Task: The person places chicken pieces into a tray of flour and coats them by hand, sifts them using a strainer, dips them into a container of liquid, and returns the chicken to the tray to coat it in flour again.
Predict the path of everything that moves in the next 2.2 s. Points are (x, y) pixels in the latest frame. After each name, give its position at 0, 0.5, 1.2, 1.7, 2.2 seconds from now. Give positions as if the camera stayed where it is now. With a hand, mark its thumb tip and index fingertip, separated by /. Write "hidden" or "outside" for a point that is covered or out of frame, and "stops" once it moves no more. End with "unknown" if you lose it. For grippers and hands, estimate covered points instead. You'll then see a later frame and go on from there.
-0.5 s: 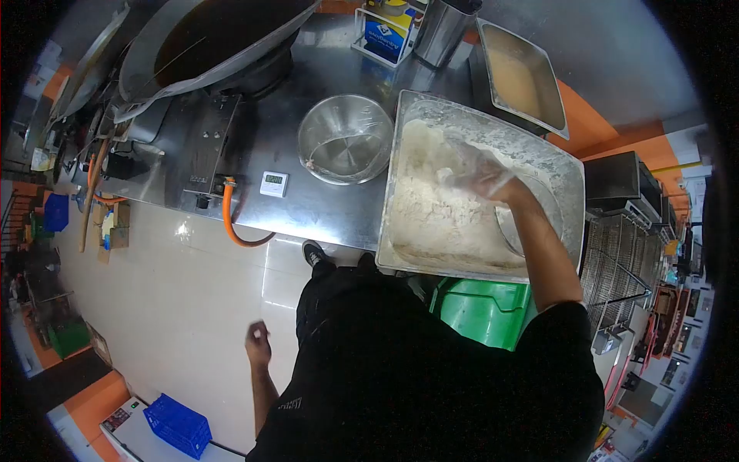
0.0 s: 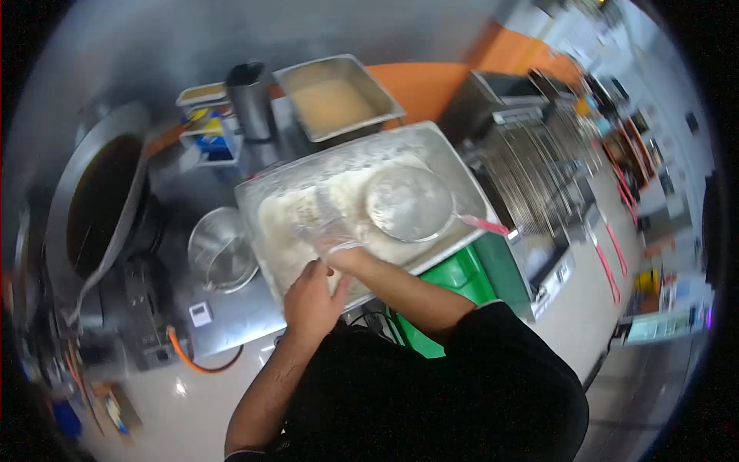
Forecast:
flour-coated chicken pieces: (307, 222) (310, 227) (319, 224) (294, 239) (300, 241)
left hand: (344, 275)/(334, 265) (353, 272)/(351, 273) (257, 412)/(253, 412) (299, 437)/(299, 436) (289, 432)/(289, 429)
right hand: (297, 231)/(320, 193) (310, 238)/(313, 206) (339, 214)/(336, 205) (310, 217)/(315, 206) (304, 249)/(301, 235)

